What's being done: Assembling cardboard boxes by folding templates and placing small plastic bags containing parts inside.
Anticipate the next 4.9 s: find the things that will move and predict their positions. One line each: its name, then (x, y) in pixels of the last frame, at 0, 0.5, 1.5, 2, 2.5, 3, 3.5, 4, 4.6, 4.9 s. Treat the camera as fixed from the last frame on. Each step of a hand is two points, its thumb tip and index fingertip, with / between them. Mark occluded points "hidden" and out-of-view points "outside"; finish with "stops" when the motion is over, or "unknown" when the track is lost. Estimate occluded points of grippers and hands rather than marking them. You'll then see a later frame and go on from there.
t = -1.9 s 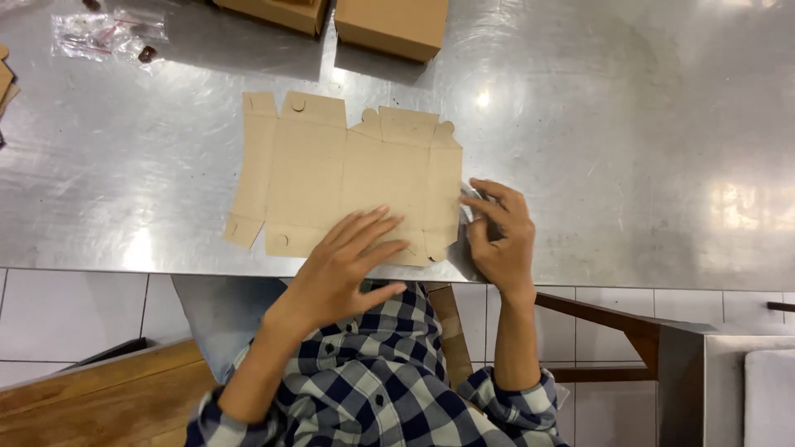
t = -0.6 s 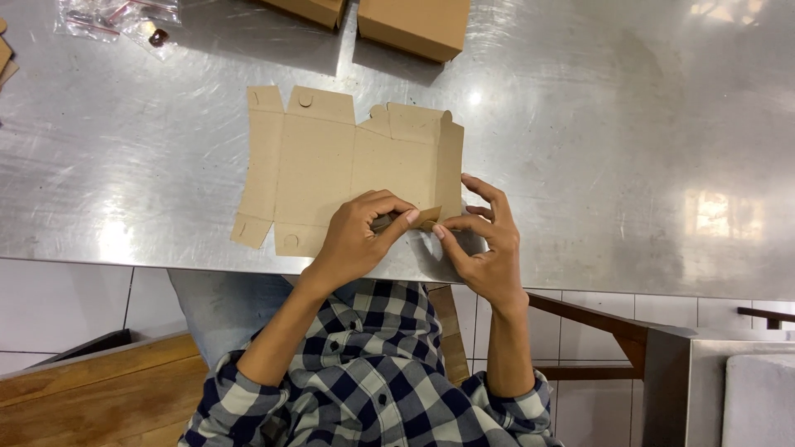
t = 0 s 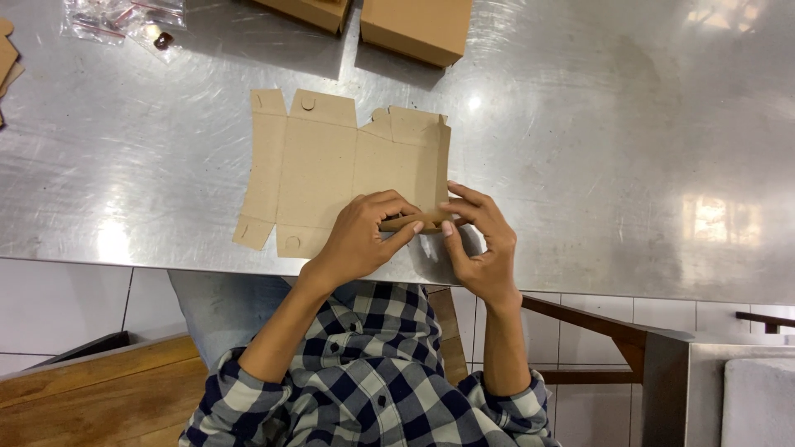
brown cardboard box template, foldable with lid: (354, 174) (364, 174) (296, 153) (249, 162) (239, 170) (251, 163) (251, 162) (253, 157) (230, 154) (234, 164)
left hand: (420, 224)/(426, 221) (414, 258)/(422, 253) (272, 266)/(291, 209) (224, 246)/(221, 242) (230, 237)/(210, 241) (246, 241)/(241, 232) (256, 242)/(244, 234) (247, 244)/(242, 245) (216, 228)/(212, 230) (234, 237)/(242, 221)
right hand: (444, 221)/(439, 207) (486, 182)/(489, 162) (324, 257)/(310, 239) (264, 211)/(255, 218) (235, 217)/(232, 223) (240, 215)/(237, 220) (238, 226)/(230, 229) (245, 225)/(233, 209) (317, 195)/(275, 192) (287, 211)/(271, 215)

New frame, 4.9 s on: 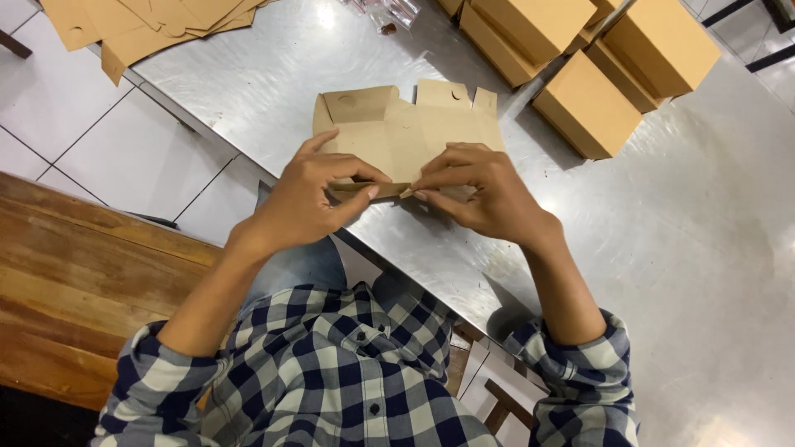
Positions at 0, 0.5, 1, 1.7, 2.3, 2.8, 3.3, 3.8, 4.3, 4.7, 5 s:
brown cardboard box template, foldable with lid: (410, 139) (416, 151) (419, 150) (422, 153) (424, 151) (425, 148) (383, 118) (428, 133) (426, 128) (449, 141) (456, 144)
left hand: (374, 192)/(387, 184) (384, 195)/(398, 191) (391, 193)/(403, 191) (394, 203)/(401, 202) (394, 209)/(405, 207) (395, 209)/(405, 206) (418, 190)/(426, 146) (373, 167)/(427, 167) (442, 184)/(430, 199) (483, 175)/(484, 169) (484, 188)/(490, 187)
right hand: (420, 196)/(410, 192) (407, 207)/(400, 201) (401, 206)/(410, 208) (405, 215)/(404, 214) (402, 211)/(406, 214) (403, 214)/(407, 215) (437, 156)/(450, 102) (528, 118)/(517, 106) (474, 219)/(471, 215) (484, 209)/(489, 189) (491, 200)/(493, 196)

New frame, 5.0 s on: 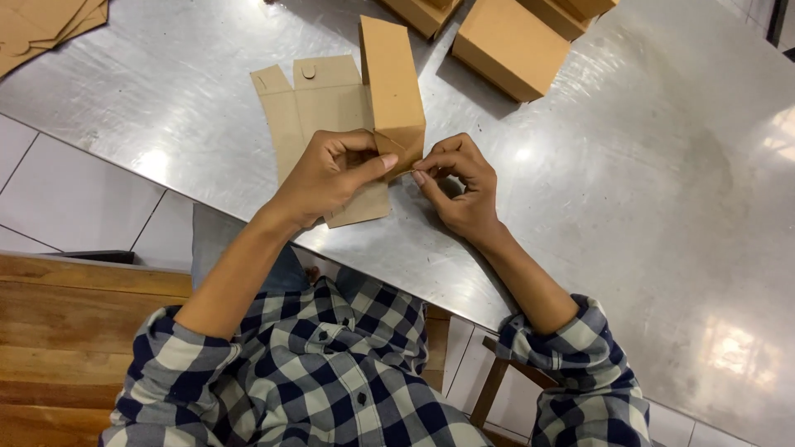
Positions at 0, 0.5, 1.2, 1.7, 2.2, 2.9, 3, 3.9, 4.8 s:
brown cardboard box template, foldable with lid: (360, 114) (365, 118) (369, 117) (378, 167) (382, 134) (362, 97) (359, 103) (330, 142) (321, 152)
left hand: (399, 158)/(408, 155) (406, 169)/(397, 160) (408, 177)/(403, 174) (375, 247)/(385, 254) (333, 209)/(341, 219) (443, 157)/(426, 141) (421, 147)/(423, 135) (414, 174)/(407, 165) (408, 182)/(400, 166)
right hand: (416, 168)/(417, 163) (424, 165)/(430, 167) (456, 148)/(453, 132) (473, 120)/(445, 108) (477, 121)/(471, 98) (460, 139)/(459, 126) (454, 142)/(447, 132) (429, 159)/(428, 152) (410, 180)/(409, 166)

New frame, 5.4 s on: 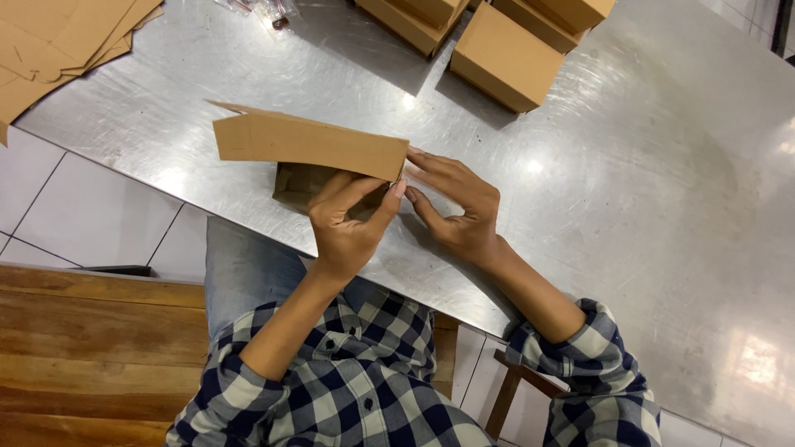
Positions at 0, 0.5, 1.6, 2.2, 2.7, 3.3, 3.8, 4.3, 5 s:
brown cardboard box template, foldable with lid: (325, 159) (339, 137) (426, 159) (437, 156) (437, 156) (437, 158) (438, 163) (413, 158) (384, 150)
left hand: (408, 181)/(396, 173) (403, 174)/(390, 178) (363, 174)/(362, 172) (383, 184)/(378, 180) (391, 192)/(390, 185) (389, 189)/(391, 181) (391, 188)/(394, 183) (352, 145)/(352, 138) (328, 108)/(319, 121)
right hand: (405, 186)/(405, 167) (403, 183)/(425, 133) (400, 199)/(402, 180) (411, 181)/(416, 182) (410, 188)/(409, 185) (404, 191)/(408, 187) (397, 196)/(401, 192) (419, 191)/(403, 159) (429, 169)/(446, 116)

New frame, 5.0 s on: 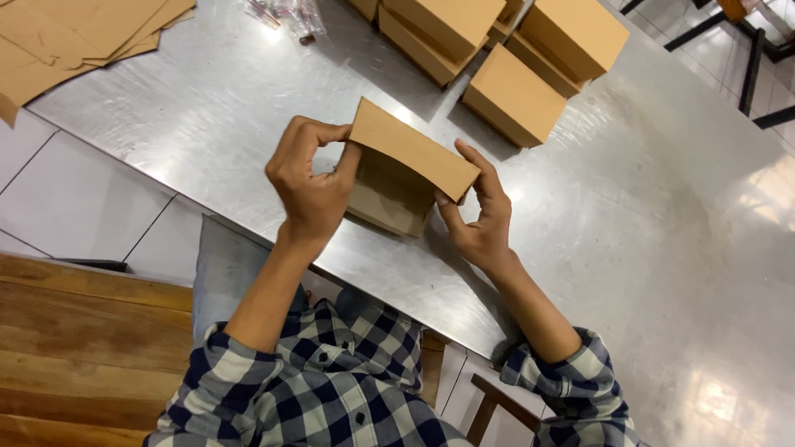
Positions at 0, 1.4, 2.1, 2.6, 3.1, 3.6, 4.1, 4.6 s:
brown cardboard box template, foldable with lid: (404, 171) (413, 166) (415, 170) (416, 169) (427, 157) (435, 167) (433, 161) (429, 150)
small clear bag with dark part: (303, 31) (303, 31) (304, 32) (295, 39) (280, 38) (391, 72) (384, 135) (351, 114)
left hand: (356, 128)/(347, 139) (319, 54)/(302, 38) (310, 60)/(313, 47) (293, 59)/(305, 50) (286, 48)/(288, 40) (386, 97)/(392, 103) (370, 168)/(379, 168) (361, 174)/(393, 79)
right hand: (442, 193)/(464, 146) (473, 154)/(461, 200) (471, 166)/(448, 200) (463, 173)/(450, 183) (466, 178)/(467, 176) (463, 189)/(466, 189) (467, 176)/(465, 179) (490, 144)/(514, 115)

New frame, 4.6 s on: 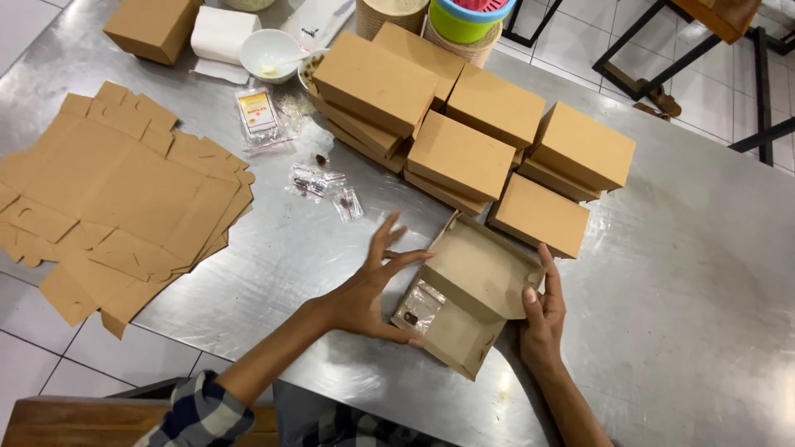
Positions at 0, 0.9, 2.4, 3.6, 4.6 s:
brown cardboard box template, foldable with lid: (470, 292) (455, 294) (455, 252) (428, 287) (438, 263)
small clear bag with pale parts: (293, 112) (293, 112) (293, 107) (324, 156) (403, 278)
left hand: (418, 346)/(433, 258) (415, 327)/(425, 235) (411, 289)/(427, 243) (396, 289)/(407, 214) (393, 277)/(400, 206)
right hand: (527, 288)/(543, 247) (524, 267)/(506, 265) (301, 135)/(295, 114) (333, 129)/(321, 120) (455, 284)/(449, 276)

